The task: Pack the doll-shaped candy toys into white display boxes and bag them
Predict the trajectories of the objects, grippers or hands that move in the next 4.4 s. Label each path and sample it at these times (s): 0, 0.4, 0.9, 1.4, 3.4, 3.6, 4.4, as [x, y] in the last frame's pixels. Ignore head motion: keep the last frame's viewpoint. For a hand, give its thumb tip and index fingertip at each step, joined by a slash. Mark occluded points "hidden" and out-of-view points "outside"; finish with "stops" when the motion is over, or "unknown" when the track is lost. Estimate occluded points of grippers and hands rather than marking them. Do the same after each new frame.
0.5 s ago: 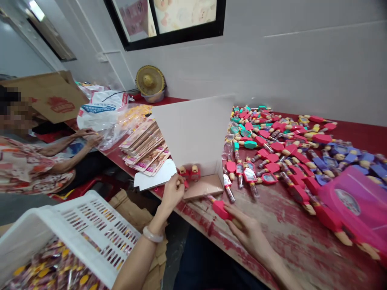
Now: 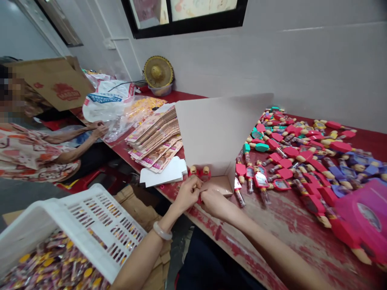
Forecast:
white cardboard display box: [212, 149] [212, 149] [212, 145] [214, 150] hidden [233, 143] [220, 152]
red candy toy: [197, 190] [197, 186] [193, 171] [195, 181] hidden hidden hidden
red candy toy: [203, 196] [204, 199] [200, 193] [196, 188] hidden hidden hidden
purple candy toy: hidden hidden hidden hidden [384, 199] [379, 197] [226, 199]
pink plastic container: [366, 217] [366, 217] [366, 217] [366, 217] outside outside outside
left hand: [195, 188]/[198, 190] [196, 187]/[199, 187] [192, 169]/[191, 164] [194, 169]/[184, 159] unknown
right hand: [205, 200]/[203, 204] [206, 209]/[201, 207] [192, 180]/[190, 166] [229, 166]/[234, 160] outside [366, 206]/[359, 205] [233, 199]/[230, 198]

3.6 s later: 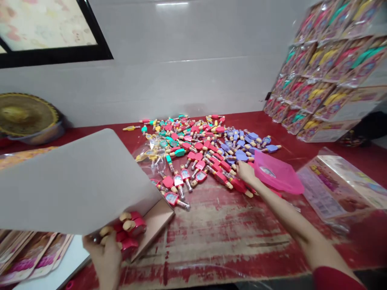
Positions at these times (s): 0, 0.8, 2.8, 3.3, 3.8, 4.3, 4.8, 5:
white cardboard display box: [91, 197] [115, 196] hidden hidden hidden [113, 195] [109, 190] [108, 188]
purple candy toy: [241, 157] [145, 244] hidden [138, 226] stops
yellow candy toy: hidden hidden [118, 204] [118, 204] [118, 207] [180, 171] [151, 196] [147, 198]
left hand: [117, 229]/[103, 229] [114, 231]/[94, 230] unknown
right hand: [240, 166]/[239, 166] [154, 236]/[155, 235] [149, 162]/[148, 160] [156, 191]/[147, 184] [122, 208]/[117, 196] [175, 182]/[175, 166] [143, 202]/[150, 192] [141, 203]/[150, 190]

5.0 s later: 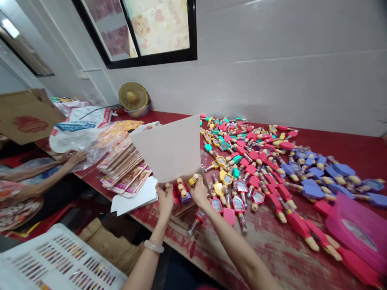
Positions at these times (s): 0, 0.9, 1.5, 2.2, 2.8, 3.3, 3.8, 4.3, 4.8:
yellow candy toy: [226, 178] [207, 186] [191, 193] hidden hidden hidden hidden hidden hidden
yellow candy toy: [218, 190] [218, 190] [218, 190] [218, 190] [218, 190] [221, 183] [198, 196] [191, 191] [192, 195]
left hand: [169, 185]/[161, 181] [189, 183]/[195, 179] [187, 183]/[192, 180] [183, 182]/[191, 177] [188, 182]/[192, 178] [190, 184]/[193, 181] [191, 184]/[192, 181] [190, 182]/[192, 179] [194, 187]/[193, 179]

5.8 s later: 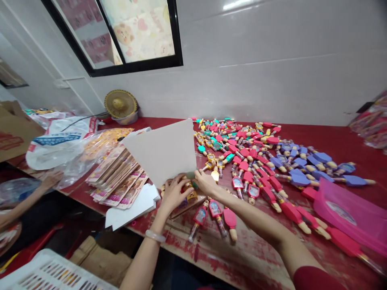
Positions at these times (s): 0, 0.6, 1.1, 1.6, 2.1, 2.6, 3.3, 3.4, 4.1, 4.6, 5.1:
green candy toy: hidden hidden hidden hidden [217, 146] [231, 164] [199, 188] [196, 184] [194, 183] stops
right hand: [194, 179]/[194, 176] [194, 178]/[196, 174] [195, 176]/[197, 172] [191, 163]/[197, 154] [215, 157]/[217, 153] [236, 169]/[233, 167] [209, 186]/[203, 187] [206, 183]/[201, 184] [201, 185]/[197, 183] [196, 185]/[194, 185] [199, 186]/[197, 187]

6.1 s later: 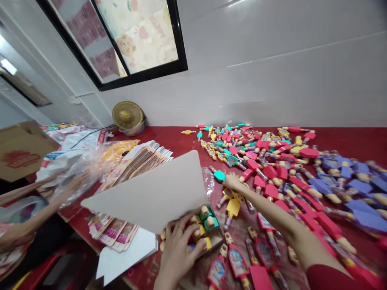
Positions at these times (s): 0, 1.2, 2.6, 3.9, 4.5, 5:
white cardboard display box: [163, 201] [176, 199] [192, 227] [186, 242] [229, 267] outside
green candy toy: [220, 175] [212, 237] hidden hidden hidden hidden
clear plastic bag: [209, 184] [209, 184] [209, 184] [209, 184] [209, 184] [191, 196]
left hand: [199, 239]/[200, 226] [201, 236]/[198, 224] [175, 264]/[174, 258] [160, 263]/[161, 250] [215, 288]/[216, 278] [199, 212]/[199, 212]
right hand: [225, 180]/[226, 177] [214, 230]/[215, 224] [227, 234]/[225, 232] [181, 215]/[186, 200] [194, 216]/[203, 200] outside/[172, 265]

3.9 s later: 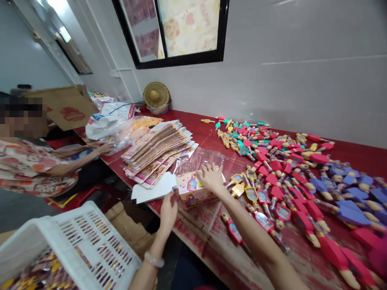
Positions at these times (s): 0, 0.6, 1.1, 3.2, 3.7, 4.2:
white cardboard display box: [197, 187] [225, 204] [216, 223] [220, 225] [217, 230] [213, 236]
clear plastic bag: [203, 160] [203, 160] [202, 164] [209, 259] [211, 254] [213, 248]
left hand: [177, 194]/[178, 188] [214, 209]/[215, 208] [207, 176]/[207, 176] unknown
right hand: [197, 169]/[201, 163] [206, 172]/[214, 166] [190, 210]/[188, 193] [263, 242]/[267, 254] unknown

